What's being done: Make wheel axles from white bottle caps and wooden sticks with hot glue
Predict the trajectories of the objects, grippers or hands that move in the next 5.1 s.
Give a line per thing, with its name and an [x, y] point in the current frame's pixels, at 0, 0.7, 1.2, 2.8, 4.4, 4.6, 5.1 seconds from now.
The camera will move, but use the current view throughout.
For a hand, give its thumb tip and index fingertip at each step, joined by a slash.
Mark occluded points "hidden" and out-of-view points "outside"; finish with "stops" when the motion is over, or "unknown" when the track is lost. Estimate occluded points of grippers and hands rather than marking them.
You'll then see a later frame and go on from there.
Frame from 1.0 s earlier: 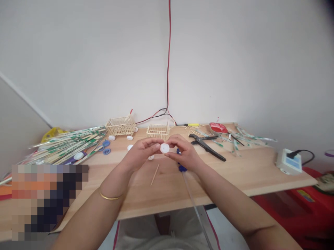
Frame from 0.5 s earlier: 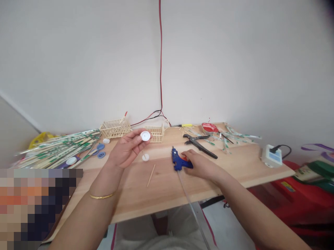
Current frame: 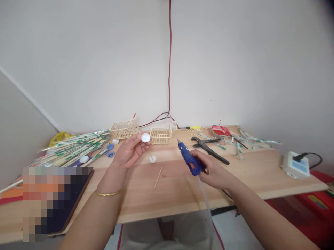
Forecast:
blue hot glue gun: [189, 159] [177, 144] [174, 150] hidden [175, 149] stops
wooden stick with white cap wheel: [152, 158] [152, 158] [154, 154] [152, 148] stops
left hand: [144, 137]/[148, 134] [152, 150]/[151, 143] [158, 152]/[158, 156] [157, 149]/[156, 156] [156, 148]/[155, 153] [156, 148]/[156, 152] [154, 148]/[156, 149]
right hand: [193, 169]/[189, 163] [174, 147]/[172, 154] [170, 154]/[173, 160] unknown

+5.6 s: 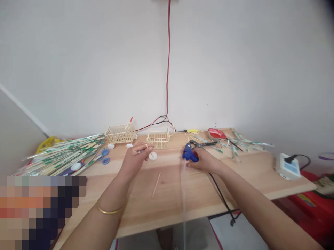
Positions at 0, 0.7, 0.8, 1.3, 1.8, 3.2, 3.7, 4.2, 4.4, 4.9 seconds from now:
white bottle cap: hidden hidden hidden [149, 148] [150, 148] [159, 150] stops
blue hot glue gun: [184, 157] [199, 160] stops
wooden stick with white cap wheel: [149, 154] [156, 153] [158, 155] [171, 152] [173, 150] [171, 153] stops
left hand: [153, 148]/[155, 150] [160, 152]/[163, 152] [161, 152]/[162, 151] [152, 150]/[151, 143] [153, 148]/[154, 141] [158, 149]/[159, 146] [159, 152]/[159, 145] stops

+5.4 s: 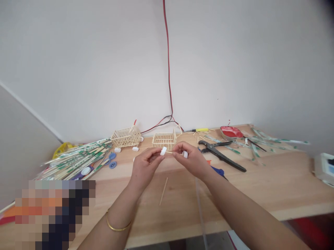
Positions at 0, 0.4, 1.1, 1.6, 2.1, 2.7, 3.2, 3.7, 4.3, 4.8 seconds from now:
white bottle cap: [163, 151] [162, 152] [164, 155] [166, 157] [165, 157] [168, 158] [169, 160] [167, 158] [169, 157] [169, 156]
wooden stick with white cap wheel: [177, 153] [178, 155] [173, 158] [175, 158] [174, 158] [176, 158] [176, 160] [175, 152] [174, 150] [174, 149]
left hand: [164, 157]/[164, 150] [164, 161]/[163, 146] [165, 160]/[166, 151] [166, 162]/[169, 154] [166, 162]/[169, 154] [168, 163]/[172, 155] [170, 165]/[173, 157] [172, 164]/[167, 153] [168, 160]/[169, 153] [161, 158]/[169, 152]
right hand: [175, 153]/[174, 152] [176, 156]/[173, 155] [173, 158]/[171, 160] [173, 158]/[168, 160] [172, 159]/[168, 161] [170, 159]/[166, 162] [171, 161]/[168, 162] [173, 156]/[169, 156] stops

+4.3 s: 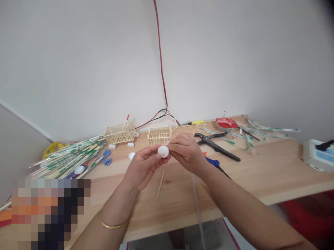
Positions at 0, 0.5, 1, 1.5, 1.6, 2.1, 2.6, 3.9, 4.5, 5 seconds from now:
wooden stick with white cap wheel: [168, 144] [169, 143] [168, 145] [167, 145] [167, 146] [166, 145] [166, 146] hidden [165, 161] [166, 161]
left hand: [162, 155]/[164, 148] [155, 153]/[164, 147] [161, 154]/[163, 148] [161, 155]/[164, 153] [162, 155]/[164, 154] [163, 155]/[164, 153] [163, 154]/[164, 152] [160, 154]/[160, 146] [156, 153]/[158, 145] [160, 153]/[160, 146]
right hand: [168, 151]/[165, 151] [169, 150]/[166, 151] [168, 151]/[165, 151] [168, 152]/[165, 153] [167, 153]/[164, 153] [166, 153]/[163, 152] [165, 153]/[164, 153] [168, 151]/[169, 154] [163, 157]/[164, 162] [164, 156]/[164, 160]

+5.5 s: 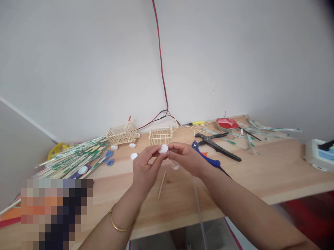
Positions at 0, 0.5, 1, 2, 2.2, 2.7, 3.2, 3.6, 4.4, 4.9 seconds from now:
white bottle cap: [163, 149] [164, 149] [164, 148] [167, 159] [167, 158] stops
wooden stick with white cap wheel: [173, 162] [171, 162] [174, 161] [174, 147] [172, 146] [165, 142] [162, 143] [163, 143] stops
left hand: [164, 155]/[162, 147] [163, 155]/[165, 149] [164, 155]/[160, 142] [168, 164]/[169, 156] [168, 163]/[168, 156] [167, 159]/[167, 154] [167, 159]/[166, 155] stops
right hand: [166, 153]/[162, 153] [166, 153]/[162, 153] [166, 152]/[164, 154] [175, 148]/[170, 141] [177, 145]/[173, 137] [172, 159]/[168, 157] [171, 159]/[167, 156] [171, 160]/[168, 159] stops

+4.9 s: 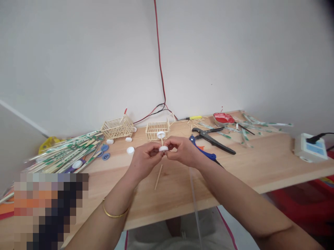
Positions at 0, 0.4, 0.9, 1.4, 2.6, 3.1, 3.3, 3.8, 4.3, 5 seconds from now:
white bottle cap: [163, 149] [163, 149] [163, 149] [161, 146] [149, 156] [144, 159] [144, 159] [144, 159] [144, 159] hidden
wooden stick with white cap wheel: [162, 138] [161, 138] [162, 138] [159, 134] [146, 146] [141, 149] [141, 149] [141, 149] hidden hidden
left hand: [164, 154]/[165, 150] [164, 153]/[166, 151] [163, 152]/[167, 149] [162, 149]/[163, 145] [141, 158]/[145, 159] [108, 138]/[109, 144] [106, 138]/[104, 146] [130, 139]/[133, 139] [148, 142]/[142, 154] [153, 145]/[152, 151]
right hand: [168, 154]/[164, 154] [168, 154]/[164, 154] [169, 153]/[165, 152] [167, 152]/[164, 145] [169, 149]/[166, 150] [168, 151]/[165, 151] [168, 149]/[165, 150] [168, 152]/[165, 153] [166, 155]/[164, 157] [167, 154]/[164, 157]

